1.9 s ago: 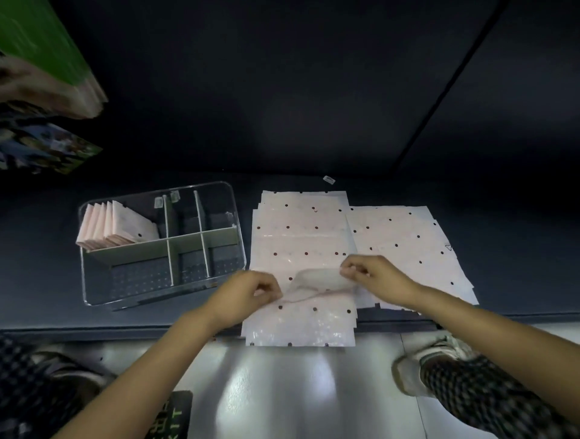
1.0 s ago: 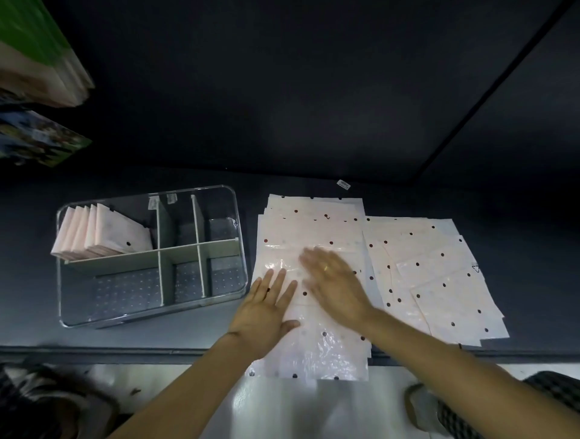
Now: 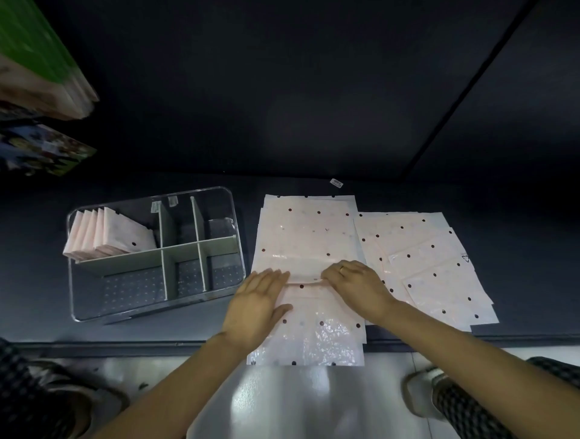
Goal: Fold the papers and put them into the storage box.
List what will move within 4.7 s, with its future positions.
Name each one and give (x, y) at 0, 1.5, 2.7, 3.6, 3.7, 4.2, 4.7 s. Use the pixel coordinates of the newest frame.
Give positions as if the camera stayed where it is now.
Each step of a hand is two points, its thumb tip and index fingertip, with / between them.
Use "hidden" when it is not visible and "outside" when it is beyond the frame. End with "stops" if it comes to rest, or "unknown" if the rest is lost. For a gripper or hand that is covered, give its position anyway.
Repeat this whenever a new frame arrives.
pink polka-dot paper sheet: (304, 273) (306, 291) (312, 310) (309, 288) stops
left hand: (294, 305)/(289, 272) (309, 334)/(295, 289) (290, 363)/(296, 330) (296, 303)/(288, 291) (312, 317)/(308, 286) (316, 333)/(313, 290) (299, 316)/(298, 282)
right hand: (345, 296)/(331, 286) (312, 309)/(318, 275) (318, 338)/(310, 331) (326, 292)/(327, 303) (326, 290)/(330, 305) (323, 340)/(327, 311) (323, 321)/(321, 318)

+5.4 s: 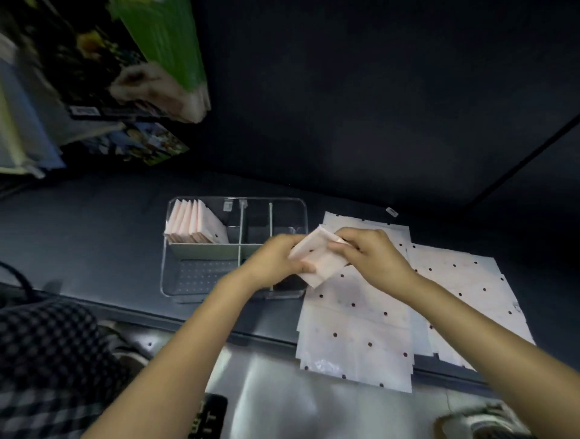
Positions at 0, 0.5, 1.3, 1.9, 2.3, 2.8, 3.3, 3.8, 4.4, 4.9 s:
pink polka-dot paper sheet: (320, 255) (222, 214) (223, 223) stops
pink polka-dot paper sheet: (355, 335) (355, 335) (355, 335) (357, 325) (374, 321) (362, 288) (359, 288) (365, 293) (369, 309) (364, 306)
left hand: (315, 269)/(321, 255) (188, 233)/(188, 224) (263, 245)/(267, 241) (333, 360)/(336, 349) (355, 294)/(359, 296) (357, 351)/(354, 312) (359, 351)/(353, 308) (358, 365)/(356, 322) (372, 372)/(356, 361) (362, 318)/(355, 279)
right hand: (327, 244)/(333, 256) (232, 207)/(233, 210) (356, 318)/(357, 300) (396, 369)/(392, 367) (414, 316)/(422, 329) (387, 251)/(387, 260) (396, 269)/(397, 256) (402, 274)/(410, 283) (412, 292)/(414, 293) (400, 270)/(398, 271)

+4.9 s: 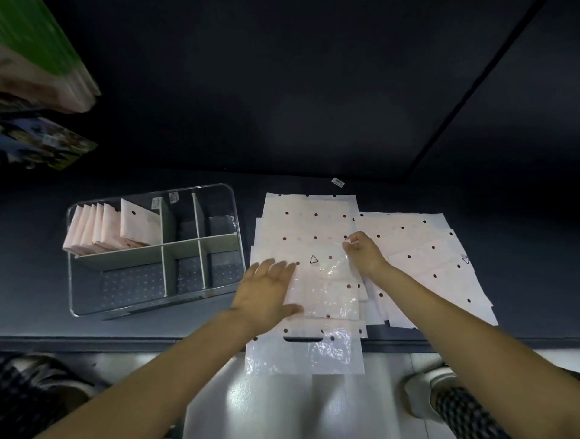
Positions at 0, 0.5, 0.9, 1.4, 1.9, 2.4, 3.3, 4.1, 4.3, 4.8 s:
pink polka-dot paper sheet: (313, 285) (307, 273) (305, 279) (308, 276) (306, 273) (316, 291) (305, 281) (308, 296) stops
left hand: (303, 300)/(295, 260) (319, 339)/(311, 318) (312, 336)/(300, 290) (315, 342)/(304, 295) (314, 324)/(300, 283) (301, 328)/(288, 281) (290, 325)/(290, 288) (306, 317)/(302, 277) (304, 332)/(284, 289) (305, 336)/(285, 290)
right hand: (346, 242)/(345, 243) (347, 237)/(346, 238) (340, 245)/(339, 245) (352, 238)/(352, 238) (351, 231)/(359, 227) (342, 333)/(350, 290) (331, 297)/(331, 295) (304, 279)/(315, 278) (307, 278)/(311, 266) (310, 305)/(320, 270)

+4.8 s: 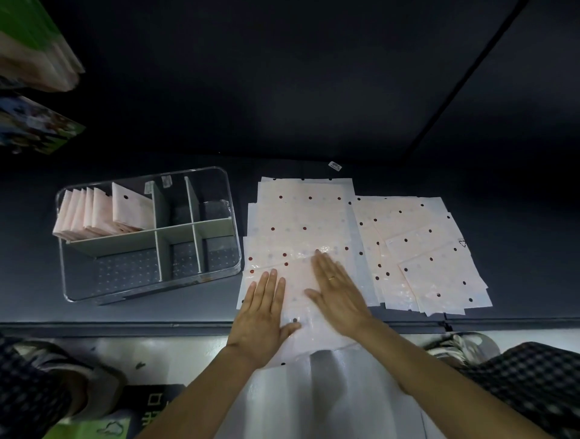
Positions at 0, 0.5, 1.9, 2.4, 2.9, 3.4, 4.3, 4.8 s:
pink polka-dot paper sheet: (299, 279) (301, 282) (297, 279) (300, 280) (297, 279) (296, 278) (159, 181) (128, 199)
left hand: (301, 318)/(281, 274) (300, 320)/(281, 275) (286, 296)/(279, 276) (305, 335)/(294, 286) (283, 336)/(279, 286) (285, 322)/(279, 282) (115, 213)/(115, 211) (85, 217)/(93, 207)
right hand: (306, 289)/(316, 254) (322, 261)/(322, 250) (313, 289)/(315, 291) (313, 293)/(315, 279) (310, 315)/(315, 304) (334, 315)/(319, 312) (159, 182)/(156, 175) (113, 214)/(123, 219)

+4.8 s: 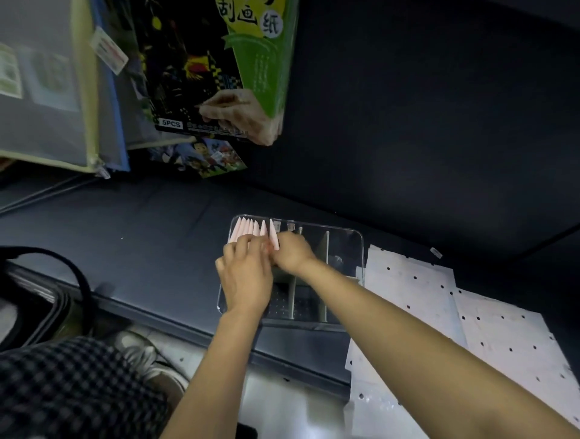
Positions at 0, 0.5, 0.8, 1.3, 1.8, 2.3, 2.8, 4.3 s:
pink polka-dot paper sheet: (385, 394) (385, 394) (413, 392) (419, 380) (417, 370) (433, 370) (430, 369) (410, 366)
left hand: (262, 246)/(264, 238) (300, 256)/(298, 244) (399, 412)/(398, 379) (389, 429)/(386, 362) (389, 418)/(384, 353) (418, 421)/(406, 348) (386, 415)/(430, 405) (389, 438)/(375, 390)
right hand: (270, 246)/(270, 252) (374, 325)/(371, 304) outside/(440, 427) (469, 406)/(472, 395) (457, 389)/(462, 375) (477, 364)/(478, 372) (481, 402)/(482, 413) (463, 430)/(460, 406)

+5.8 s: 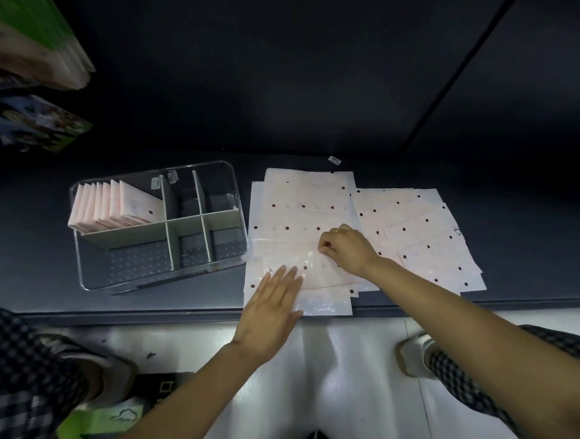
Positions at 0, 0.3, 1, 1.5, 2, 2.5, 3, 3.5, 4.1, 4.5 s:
pink polka-dot paper sheet: (304, 266) (298, 266) (306, 272) (309, 275) (308, 298) (299, 283) (297, 275) stops
left hand: (300, 315)/(298, 282) (300, 319)/(292, 280) (304, 330)/(289, 282) (296, 310)/(289, 274) (301, 358)/(306, 319) (286, 306)/(292, 305) (290, 300)/(286, 275) (295, 312)/(291, 271) (290, 313)/(285, 268) (290, 309)/(285, 266)
right hand: (324, 244)/(323, 249) (317, 257)/(310, 244) (348, 261)/(350, 241) (333, 271)/(336, 264) (318, 312)/(316, 309) (329, 322)/(312, 287) (310, 282)/(314, 285) (295, 307)/(292, 287) (310, 309)/(309, 294) (319, 304)/(314, 303)

